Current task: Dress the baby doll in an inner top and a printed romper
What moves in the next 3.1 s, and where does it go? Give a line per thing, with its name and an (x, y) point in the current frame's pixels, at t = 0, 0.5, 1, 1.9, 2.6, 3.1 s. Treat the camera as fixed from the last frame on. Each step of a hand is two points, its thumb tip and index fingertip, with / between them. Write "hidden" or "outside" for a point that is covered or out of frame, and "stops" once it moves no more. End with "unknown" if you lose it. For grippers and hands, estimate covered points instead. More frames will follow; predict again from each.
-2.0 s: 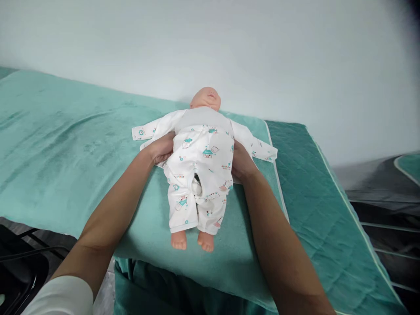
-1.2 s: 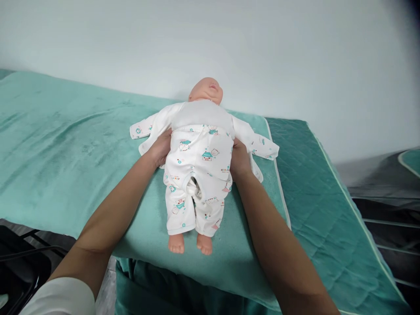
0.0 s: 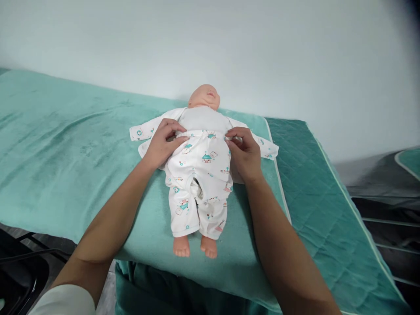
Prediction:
white printed baby pants: (199, 178) (198, 180) (199, 174) (200, 170) (198, 167) (198, 164)
left hand: (187, 137)/(185, 133) (191, 140)/(183, 141) (190, 123)/(183, 126) (194, 108)/(189, 109) (184, 114)/(193, 112) (173, 133)/(179, 128)
right hand: (225, 141)/(226, 138) (214, 143)/(220, 144) (214, 125)/(218, 132) (222, 116)/(226, 123) (217, 127)/(214, 117) (220, 144)/(218, 131)

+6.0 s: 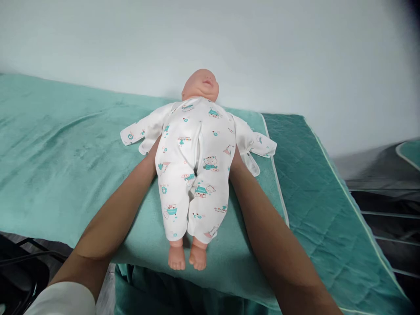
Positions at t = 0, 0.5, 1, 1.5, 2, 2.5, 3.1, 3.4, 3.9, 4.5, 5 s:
baby doll: (197, 143) (196, 147) (191, 147) (191, 147) (191, 147) (191, 147) (193, 146) (194, 143) (193, 142) (193, 147) (191, 149)
white printed baby pants: (196, 166) (196, 164) (192, 163) (187, 165) (187, 169) (187, 177) (192, 168) (192, 163) (192, 163) (192, 168) (190, 169)
white printed button-up baby top: (198, 125) (197, 127) (193, 133) stops
right hand: (209, 142)/(207, 134) (215, 138)/(211, 134) (211, 178)/(213, 163) (185, 214)/(179, 219) (202, 236)/(186, 230) (207, 250)/(197, 255) (208, 177)/(201, 174) (199, 176)/(195, 166) (198, 175)/(194, 164) (198, 186)/(193, 173) (215, 179)/(213, 186)

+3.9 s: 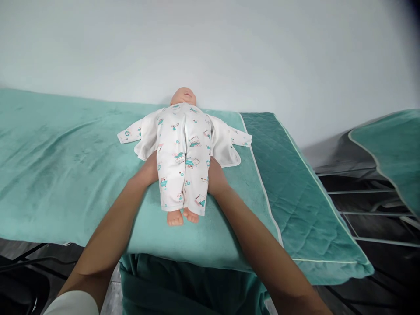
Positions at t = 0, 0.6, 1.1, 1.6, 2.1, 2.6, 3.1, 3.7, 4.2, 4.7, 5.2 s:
white printed baby pants: (184, 157) (185, 162) (183, 162) (181, 164) (177, 163) (179, 165) (175, 169) (180, 168) stops
white printed button-up baby top: (184, 128) (184, 128) (184, 128) (184, 128) (184, 128) (184, 128) (184, 128) (182, 135) (184, 135) (179, 137) (182, 136)
left hand: (179, 163)/(179, 152) (165, 169)/(168, 169) (158, 160)/(161, 164) (162, 151)/(156, 157) (162, 159)/(152, 167) (161, 160)/(152, 167) (156, 154)/(148, 163) (154, 160)/(151, 168) (140, 148)/(137, 146) (139, 143)/(132, 148) (170, 140)/(163, 148)
right hand: (190, 168)/(187, 159) (191, 176)/(186, 166) (205, 169)/(204, 175) (207, 160)/(207, 162) (181, 208)/(180, 209) (178, 213)/(172, 215) (185, 223)/(182, 225) (208, 170)/(211, 178) (231, 158)/(237, 160) (186, 170)/(194, 176) (194, 112)/(199, 119)

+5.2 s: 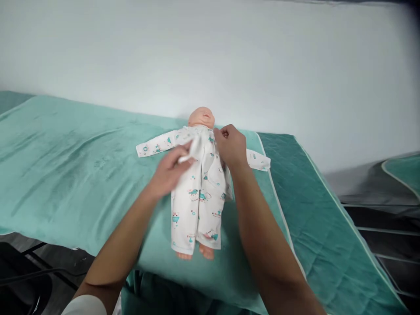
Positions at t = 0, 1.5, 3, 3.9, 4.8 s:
left hand: (192, 161)/(184, 166) (205, 125)/(205, 127) (202, 130)/(208, 130) (200, 143)/(201, 143) (207, 141)/(206, 143)
right hand: (215, 132)/(220, 138) (208, 126)/(206, 127) (211, 133)/(206, 135) (207, 146)/(210, 148) (214, 144)/(211, 141)

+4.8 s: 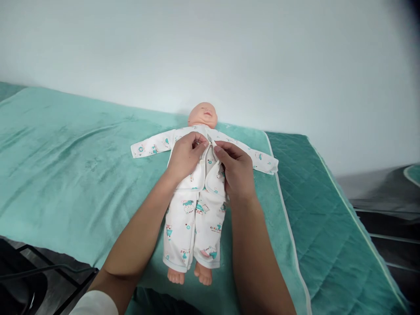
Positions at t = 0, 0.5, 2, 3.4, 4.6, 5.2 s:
left hand: (206, 143)/(206, 146) (208, 147)/(205, 147) (201, 167)/(199, 168) (205, 165)/(200, 166) (197, 168)/(199, 168) (198, 168)/(199, 165)
right hand: (215, 148)/(212, 144) (205, 156)/(209, 148) (205, 169)/(208, 168) (205, 162)/(207, 173) (208, 154)/(206, 165) (207, 155)/(206, 166)

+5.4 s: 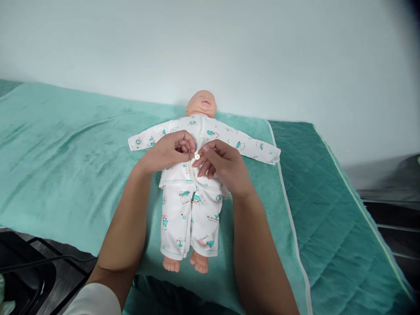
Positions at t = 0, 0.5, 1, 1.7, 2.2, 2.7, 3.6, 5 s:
white printed baby pants: (192, 196) (192, 196) (192, 196) (192, 196) (192, 196) (191, 199) (190, 218) (189, 209)
left hand: (193, 158)/(193, 152) (194, 159)/(197, 154) (180, 138)/(182, 138) (133, 147)/(133, 133) (130, 151)/(132, 133) (154, 189)/(162, 189) (159, 255)/(160, 259) (194, 249)/(195, 242)
right hand: (200, 146)/(201, 155) (205, 146)/(206, 148) (221, 139)/(219, 135) (252, 172)/(263, 159) (224, 199)/(225, 183) (223, 205)/(216, 204) (212, 280)/(213, 282) (210, 278)/(208, 276)

